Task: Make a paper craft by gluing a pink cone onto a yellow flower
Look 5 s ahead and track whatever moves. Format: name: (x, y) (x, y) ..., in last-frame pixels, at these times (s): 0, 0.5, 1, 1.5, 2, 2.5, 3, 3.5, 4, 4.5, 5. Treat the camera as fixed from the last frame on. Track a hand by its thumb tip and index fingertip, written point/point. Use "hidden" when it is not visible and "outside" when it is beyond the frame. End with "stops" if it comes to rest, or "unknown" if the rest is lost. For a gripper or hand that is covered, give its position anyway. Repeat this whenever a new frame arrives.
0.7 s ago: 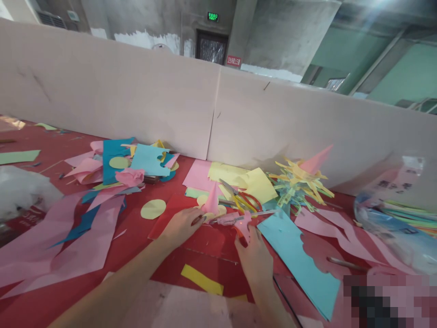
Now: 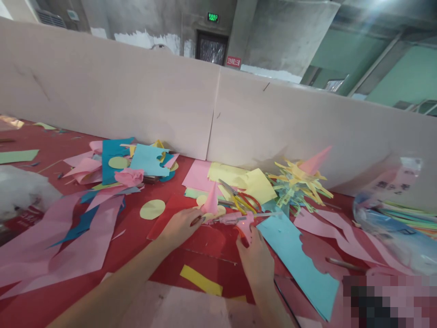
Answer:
pink paper cone on yellow paper flower: (212, 203) (212, 204) (212, 203) (211, 204) (211, 206) (211, 206) (211, 206) (210, 209) (211, 211) stops
pink hot glue gun: (242, 221) (245, 222) (246, 221) (247, 221) (265, 219) (263, 220) (262, 220) (267, 219) stops
left hand: (201, 219)/(202, 222) (202, 219)/(202, 222) (202, 219)/(202, 221) (202, 219)/(202, 223) (208, 228)/(210, 226) (208, 230)/(212, 229) (215, 236)/(218, 227) (197, 200)/(201, 194) (217, 179)/(224, 183) (214, 180)/(219, 182) (203, 189)/(203, 186)
right hand: (243, 237)/(249, 227) (246, 237)/(251, 227) (247, 236)/(252, 228) (246, 235)/(252, 228) (262, 231)/(270, 229) (261, 232)/(267, 230) (259, 232)/(266, 229) (260, 230)/(266, 232) (260, 229)/(267, 236) stops

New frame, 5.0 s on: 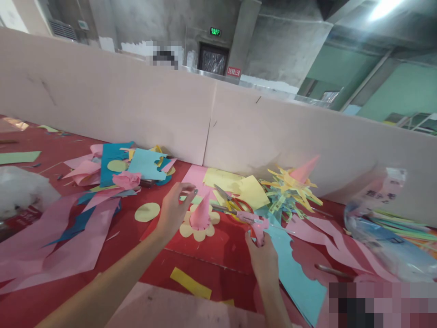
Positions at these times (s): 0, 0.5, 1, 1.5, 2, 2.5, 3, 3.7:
left hand: (196, 194)/(197, 191) (203, 241)/(202, 233) (202, 236)/(201, 237) (195, 235)/(207, 228) (194, 232)/(202, 230) (200, 235)/(203, 232) (191, 220)/(193, 219) (188, 221)/(191, 222)

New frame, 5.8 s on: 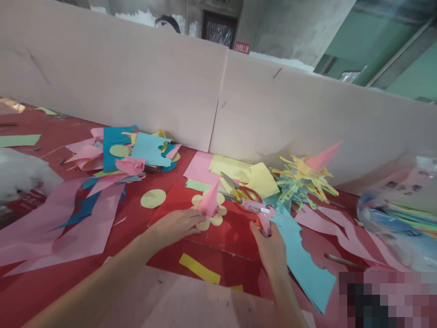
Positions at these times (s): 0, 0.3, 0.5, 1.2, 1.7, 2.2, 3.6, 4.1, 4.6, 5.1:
pink hot glue gun: (262, 213) (262, 213) (262, 213) (243, 216) (238, 216) (238, 216) (242, 215) (244, 215) stops
right hand: (254, 223)/(260, 228) (254, 223)/(259, 226) (254, 223)/(258, 226) (241, 230)/(249, 221) (239, 232)/(244, 223) (240, 232)/(244, 222) (244, 231)/(249, 221) (247, 230)/(252, 220) stops

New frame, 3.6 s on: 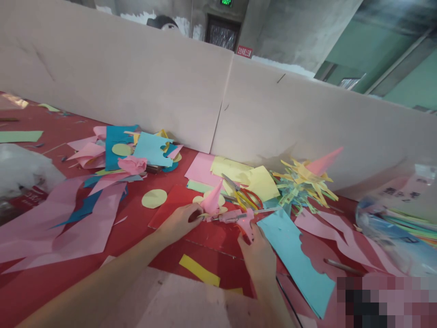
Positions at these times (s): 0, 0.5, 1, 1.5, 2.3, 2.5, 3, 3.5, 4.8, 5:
pink hot glue gun: (242, 218) (245, 218) (247, 218) (247, 218) (246, 218) (246, 218) (246, 219) (265, 218) (273, 218) (281, 219)
left hand: (203, 217)/(202, 218) (202, 217)/(202, 218) (202, 218)/(202, 218) (202, 218)/(201, 219) (202, 217)/(203, 218) (202, 217)/(203, 218) (203, 218)/(203, 218) (207, 228)/(208, 229) (201, 222)/(204, 222) (201, 221)/(202, 222)
right hand: (244, 234)/(249, 223) (247, 233)/(252, 223) (247, 233)/(254, 224) (248, 232)/(254, 223) (247, 233)/(254, 224) (247, 234)/(253, 224) (247, 234)/(254, 224) (261, 229)/(262, 230) (270, 223)/(283, 226) (277, 225)/(289, 227)

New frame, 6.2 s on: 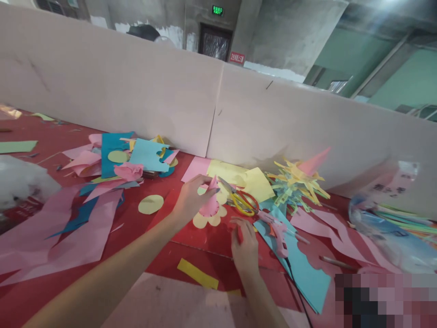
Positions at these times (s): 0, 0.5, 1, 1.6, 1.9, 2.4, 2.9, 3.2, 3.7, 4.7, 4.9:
left hand: (216, 189)/(215, 186) (194, 212)/(199, 206) (197, 233)/(203, 225) (201, 246)/(205, 228) (201, 246)/(204, 228) (200, 247)/(203, 229) (205, 250)/(202, 227) stops
right hand: (237, 229)/(232, 223) (227, 235)/(218, 222) (218, 239)/(211, 225) stops

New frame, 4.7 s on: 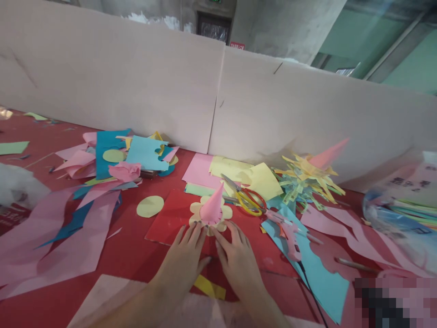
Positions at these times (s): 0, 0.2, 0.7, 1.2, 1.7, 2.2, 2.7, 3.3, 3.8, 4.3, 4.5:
pink paper cone on yellow paper flower: (211, 210) (211, 211) (212, 211) (211, 211) (212, 210) (212, 209) (218, 212) (221, 213) (219, 212) (218, 209) (218, 208)
left hand: (209, 254)/(207, 230) (208, 253)/(207, 231) (208, 253)/(208, 231) (208, 254)/(206, 231) (206, 246)/(204, 224) (200, 222)/(200, 206) (225, 196)/(225, 190) (228, 199)/(230, 187) (208, 208)/(211, 208) (219, 235)/(221, 229) (218, 233)/(221, 230)
right hand: (222, 243)/(213, 226) (223, 243)/(213, 226) (223, 243)/(213, 226) (224, 241)/(215, 229) (225, 242)/(215, 229) (231, 238)/(221, 225) (240, 230)/(234, 221) (295, 227)/(288, 234) (299, 231)/(299, 238) (288, 230)/(290, 238) (298, 229)/(295, 235)

